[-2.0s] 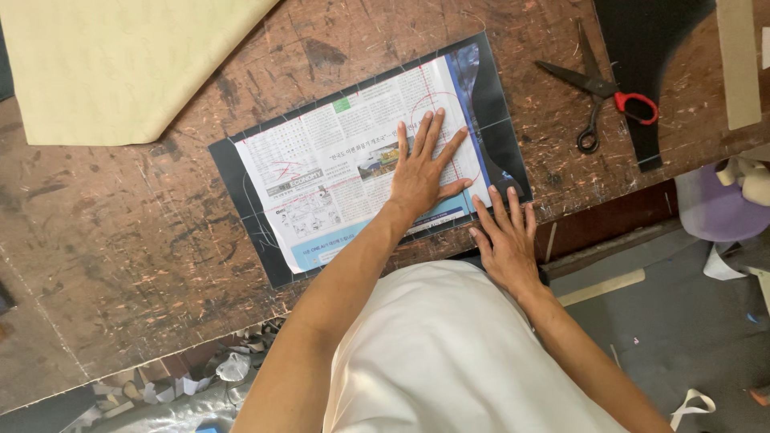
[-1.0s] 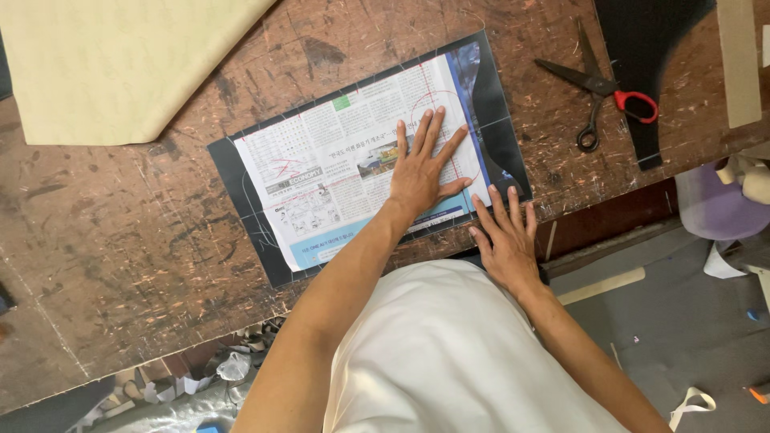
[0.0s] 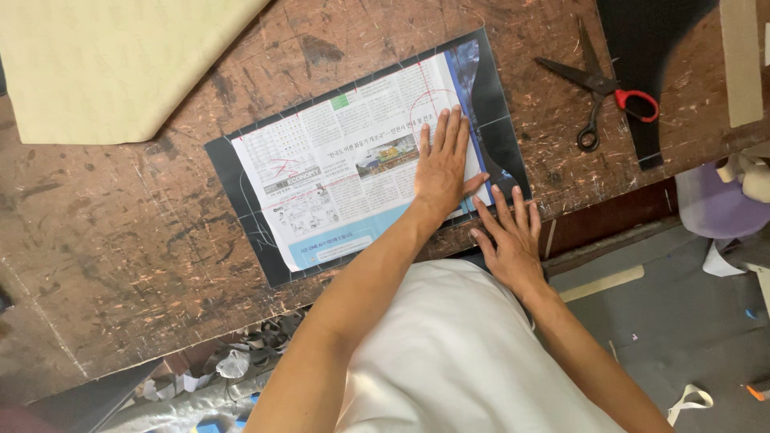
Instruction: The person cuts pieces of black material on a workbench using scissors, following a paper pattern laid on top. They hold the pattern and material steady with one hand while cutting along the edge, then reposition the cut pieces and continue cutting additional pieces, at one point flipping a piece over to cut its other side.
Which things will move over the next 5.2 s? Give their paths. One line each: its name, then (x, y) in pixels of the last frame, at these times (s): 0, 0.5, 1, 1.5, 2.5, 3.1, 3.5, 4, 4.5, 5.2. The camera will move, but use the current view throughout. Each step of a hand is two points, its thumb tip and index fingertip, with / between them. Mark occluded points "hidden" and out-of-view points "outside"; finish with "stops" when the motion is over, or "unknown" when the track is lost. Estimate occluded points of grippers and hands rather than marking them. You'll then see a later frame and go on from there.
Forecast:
left hand: (489, 177)/(465, 115) (467, 175)/(433, 90) (485, 150)/(452, 56) (505, 169)/(462, 80) (510, 178)/(469, 83) (504, 176)/(463, 83) (510, 170)/(467, 78) (514, 170)/(473, 76) stops
right hand: (475, 232)/(477, 198) (461, 225)/(458, 190) (494, 184)/(489, 163) (615, 112)/(616, 94) (512, 180)/(504, 147) (506, 177)/(498, 146) (512, 173)/(503, 142) (516, 172)/(509, 140) (514, 172)/(508, 139) (540, 155)/(545, 109)

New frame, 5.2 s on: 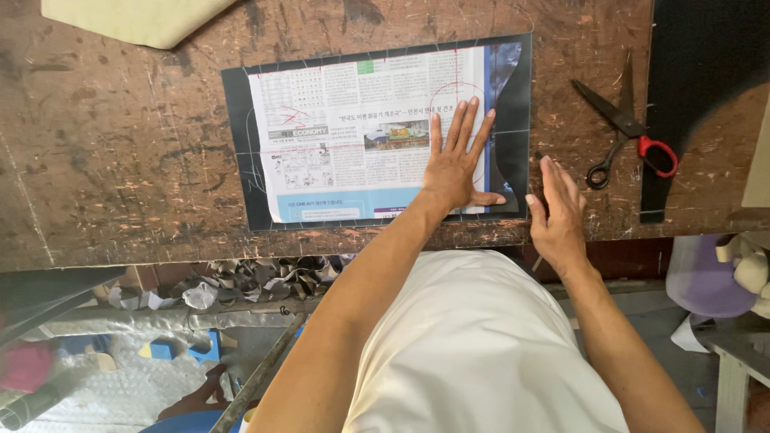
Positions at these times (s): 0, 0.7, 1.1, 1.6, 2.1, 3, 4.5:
red and black handled scissors: (629, 126) (629, 126) (629, 126) (629, 126) (629, 126) (587, 204) (523, 259)
right hand: (528, 199)/(545, 159) (509, 207)/(538, 163) (508, 204)/(535, 161) (530, 196)/(554, 157) (608, 184)/(642, 160) (561, 254)/(583, 217) (507, 305)/(513, 290)

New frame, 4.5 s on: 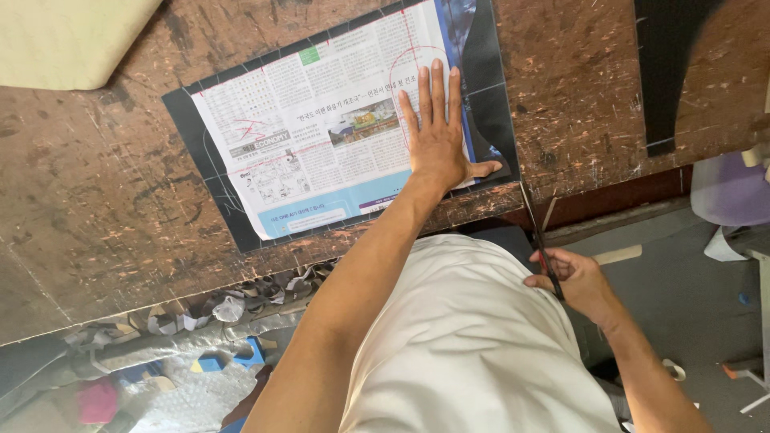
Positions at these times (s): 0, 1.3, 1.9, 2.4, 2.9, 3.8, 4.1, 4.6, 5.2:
red and black handled scissors: (537, 231) (532, 217) (536, 218) (535, 209) (531, 202) (530, 204) (533, 206) (536, 207) (543, 203)
right hand: (528, 282)/(531, 264) (518, 261)/(524, 244) (522, 263)/(530, 245) (529, 262)/(538, 244) (528, 259)/(535, 242) (521, 258)/(532, 241) (524, 258)/(533, 242) (532, 258)/(539, 242) (545, 253)/(548, 237)

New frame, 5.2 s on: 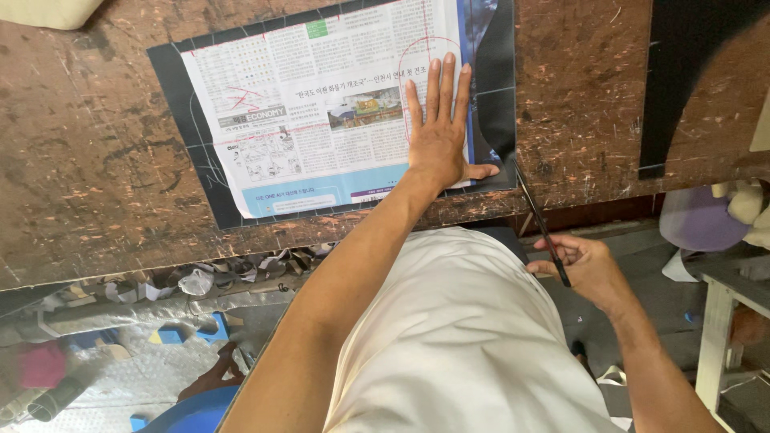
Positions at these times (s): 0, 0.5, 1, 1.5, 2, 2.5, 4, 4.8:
red and black handled scissors: (538, 216) (542, 212) (544, 205) (544, 199) (544, 194) (544, 189) (525, 187) (511, 189)
right hand: (531, 266)/(535, 250) (539, 263)/(542, 246) (543, 255)/(542, 238) (545, 252)/(547, 231) (549, 243)/(550, 223) (551, 239)/(551, 216) (522, 236)/(522, 221) (503, 235)/(505, 222)

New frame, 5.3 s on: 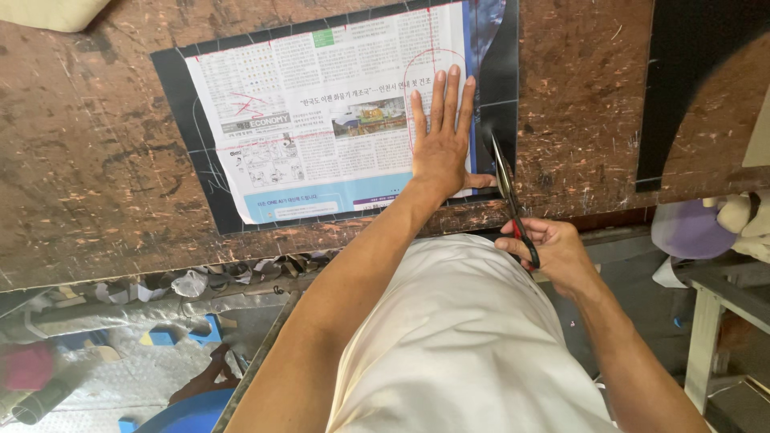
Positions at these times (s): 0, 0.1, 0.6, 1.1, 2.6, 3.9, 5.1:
red and black handled scissors: (511, 201) (511, 200) (506, 198) (502, 192) (501, 188) (501, 182) (631, 145)
newspaper pattern: (339, 118) (339, 118) (339, 118) (339, 118) (339, 118) (339, 118) outside
right hand: (499, 244)/(502, 234) (499, 245)/(501, 233) (493, 241)/(497, 230) (486, 237)/(493, 225) (481, 228)/(486, 219) (480, 223)/(487, 214) (609, 206)/(658, 174)

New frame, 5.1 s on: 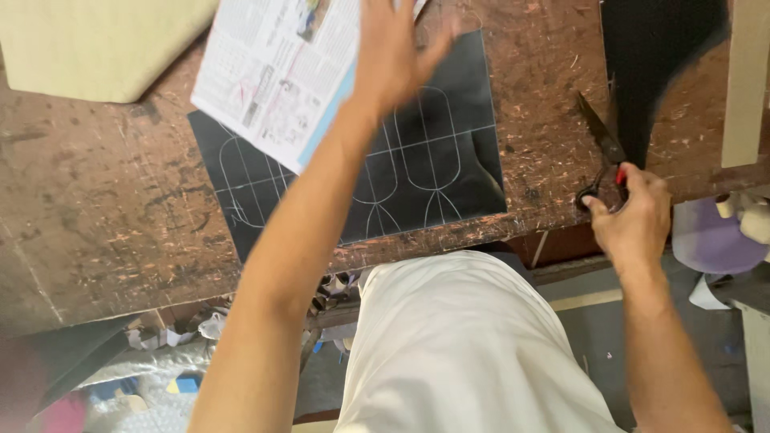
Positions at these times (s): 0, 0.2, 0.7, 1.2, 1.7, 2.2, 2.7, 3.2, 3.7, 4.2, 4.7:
newspaper pattern: (295, 54) (301, 58) (301, 58) (301, 58) (301, 58) (301, 58) (301, 58) (274, 52) (260, 63) stops
black marked sheet with beige backing: (367, 154) (367, 154) (361, 155) (395, 222) (384, 216) (360, 211) (342, 211) (338, 211) (340, 211) (350, 207) (341, 210)
left hand: (450, 63)/(428, 4) (451, 202)/(454, 149) (371, 228)/(382, 192) (276, 282)/(276, 275) (237, 238)/(208, 224) (209, 225)/(195, 219) (192, 215)/(182, 224) (253, 159)/(224, 122) (271, 219)/(242, 188) stops
right hand: (582, 201)/(619, 167) (522, 215)/(528, 188) (457, 207)/(447, 192) (472, 219)/(466, 205) (475, 160)/(487, 139) (441, 167)/(464, 134) (373, 193)/(379, 158) (365, 197)/(374, 160) (363, 192)/(373, 153) stops

